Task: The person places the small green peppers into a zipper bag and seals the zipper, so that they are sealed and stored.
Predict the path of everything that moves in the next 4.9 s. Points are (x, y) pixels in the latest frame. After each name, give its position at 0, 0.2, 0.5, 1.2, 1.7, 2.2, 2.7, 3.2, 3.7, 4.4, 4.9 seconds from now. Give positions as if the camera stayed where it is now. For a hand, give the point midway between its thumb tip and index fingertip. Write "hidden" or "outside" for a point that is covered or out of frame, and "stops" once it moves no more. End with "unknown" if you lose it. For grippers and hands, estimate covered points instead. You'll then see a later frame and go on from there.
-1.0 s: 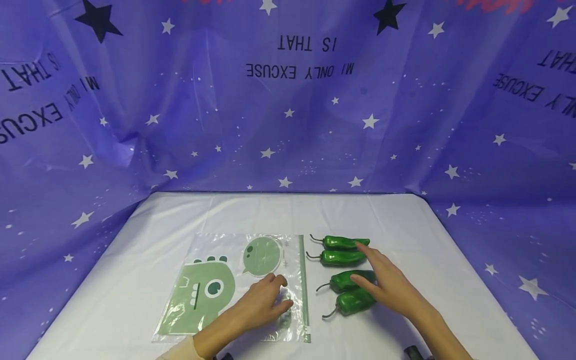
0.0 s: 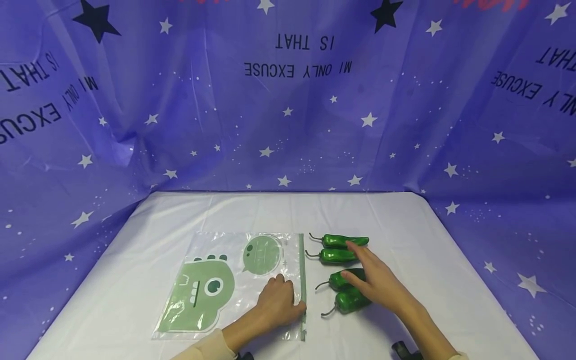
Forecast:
clear zipper bag with green dinosaur print: (236, 284) (235, 284) (232, 281) (231, 280) (229, 279) (224, 274) stops
left hand: (294, 306) (288, 306) (286, 303) (284, 294) (279, 291) (269, 268) (266, 258) (267, 265) (271, 273) stops
right hand: (344, 258) (337, 257) (322, 253) (299, 251) (295, 255) (292, 258) (292, 257) (292, 257) (293, 250) (365, 233) (363, 238)

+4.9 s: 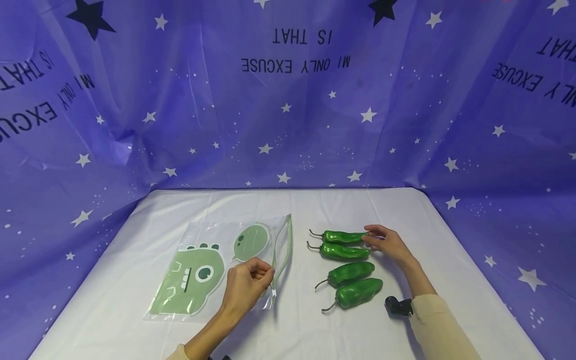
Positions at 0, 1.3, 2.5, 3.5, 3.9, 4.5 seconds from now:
small green pepper: (344, 237) (341, 229) (308, 232) (293, 232) (287, 234) (278, 236)
left hand: (271, 274) (271, 274) (275, 277) (283, 273) (281, 268) (280, 263)
right hand: (363, 234) (363, 228) (330, 228) (309, 228) (304, 231) (296, 234)

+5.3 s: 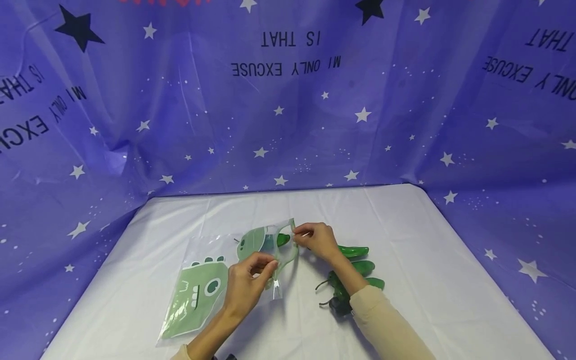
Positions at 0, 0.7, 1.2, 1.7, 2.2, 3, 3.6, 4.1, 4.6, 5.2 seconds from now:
small green pepper: (350, 252) (350, 252) (335, 254) (338, 250) (334, 239) (311, 242) (307, 246) (293, 249) (281, 250) (275, 248)
right hand: (292, 235) (359, 241) (360, 250) (363, 247) (358, 237) (333, 235) (327, 242) (311, 248) (300, 246) (294, 244)

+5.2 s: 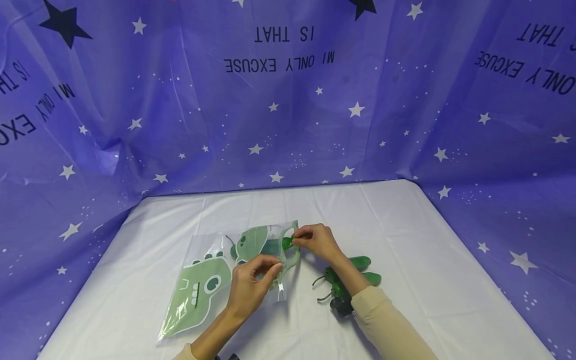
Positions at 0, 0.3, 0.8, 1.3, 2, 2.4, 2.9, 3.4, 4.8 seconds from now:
small green pepper: (352, 265) (352, 265) (352, 265) (352, 265) (352, 265) (341, 271) (341, 266) (343, 257) (320, 238)
right hand: (290, 241) (288, 241) (298, 239) (342, 240) (362, 260) (362, 261) (362, 261) (365, 254) (339, 236)

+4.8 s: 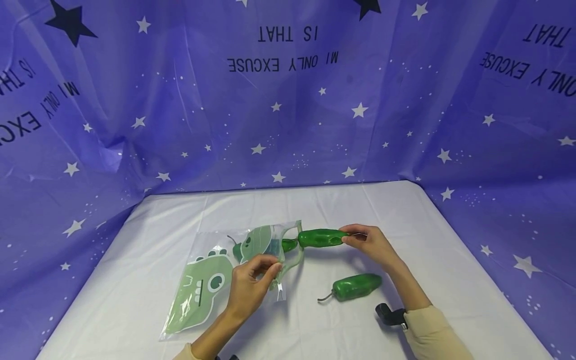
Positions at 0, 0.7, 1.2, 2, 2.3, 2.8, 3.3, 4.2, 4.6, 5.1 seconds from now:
clear zipper bag with green dinosaur print: (229, 273) (230, 274) (225, 280) (228, 281) (227, 282) (228, 282) (227, 283) (222, 283) stops
small green pepper: (321, 238) (304, 247) (293, 252) (281, 246) (278, 245) (276, 244) (275, 245) (270, 245) stops
small green pepper: (356, 287) (356, 287) (356, 287) (356, 287) (356, 287) (356, 287) (356, 287) (356, 287) (356, 288) (354, 271)
left hand: (278, 266) (278, 266) (278, 266) (282, 270) (282, 271) (283, 271) (281, 271) (261, 256) (258, 259) (259, 261)
right hand: (341, 237) (319, 250) (307, 253) (294, 249) (291, 247) (290, 246) (291, 246) (374, 279) (374, 284) (375, 272)

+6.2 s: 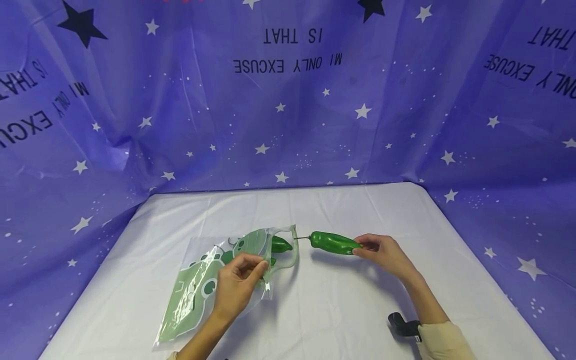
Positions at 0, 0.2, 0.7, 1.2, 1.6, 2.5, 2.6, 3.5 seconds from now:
small green pepper: (335, 243) (324, 246) (321, 247) (300, 254) (296, 256) (287, 255) (287, 255) (277, 252)
left hand: (264, 267) (265, 268) (265, 268) (267, 267) (274, 267) (278, 270) (278, 270) (283, 271)
right hand: (353, 250) (343, 250) (338, 248) (316, 254) (306, 257) (297, 254) (297, 253) (289, 253)

